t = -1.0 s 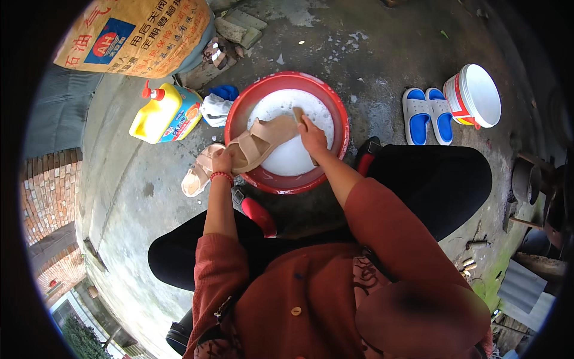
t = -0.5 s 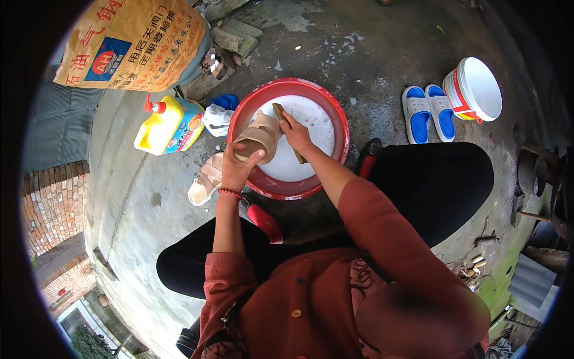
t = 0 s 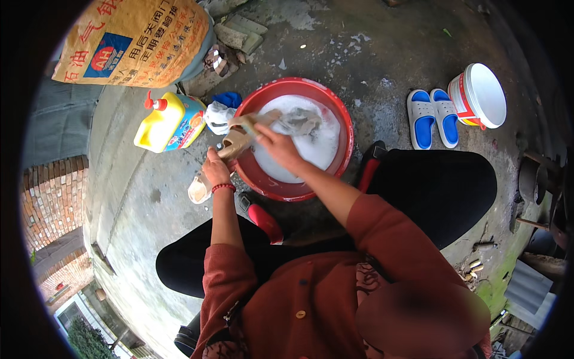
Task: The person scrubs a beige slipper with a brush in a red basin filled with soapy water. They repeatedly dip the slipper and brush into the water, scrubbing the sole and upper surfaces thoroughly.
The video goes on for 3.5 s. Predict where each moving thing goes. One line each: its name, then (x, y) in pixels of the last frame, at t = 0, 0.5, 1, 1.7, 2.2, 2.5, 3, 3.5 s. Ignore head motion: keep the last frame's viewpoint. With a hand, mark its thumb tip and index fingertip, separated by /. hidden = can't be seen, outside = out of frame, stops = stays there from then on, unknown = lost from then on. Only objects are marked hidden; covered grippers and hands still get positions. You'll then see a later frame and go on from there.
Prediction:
beige slipper: (246, 134) (254, 136) (246, 137) (245, 133) (242, 134) (239, 129) (195, 165) (195, 165)
wooden scrub brush: (251, 127) (289, 114) (271, 121) (254, 119) (256, 121) (299, 114) (329, 78) (326, 93)
left hand: (208, 148)/(222, 152) (214, 152)/(223, 154) (208, 151)/(219, 152) (207, 149)/(219, 150) (211, 147)/(223, 148) (197, 140)/(206, 145) (162, 178)/(162, 166) (219, 191)/(214, 165)
right hand: (264, 134)/(263, 124) (285, 121)/(284, 112) (278, 132)/(278, 121) (257, 133)/(256, 120) (270, 132)/(270, 120) (299, 123)/(300, 106) (343, 92)/(339, 72) (336, 69)/(330, 62)

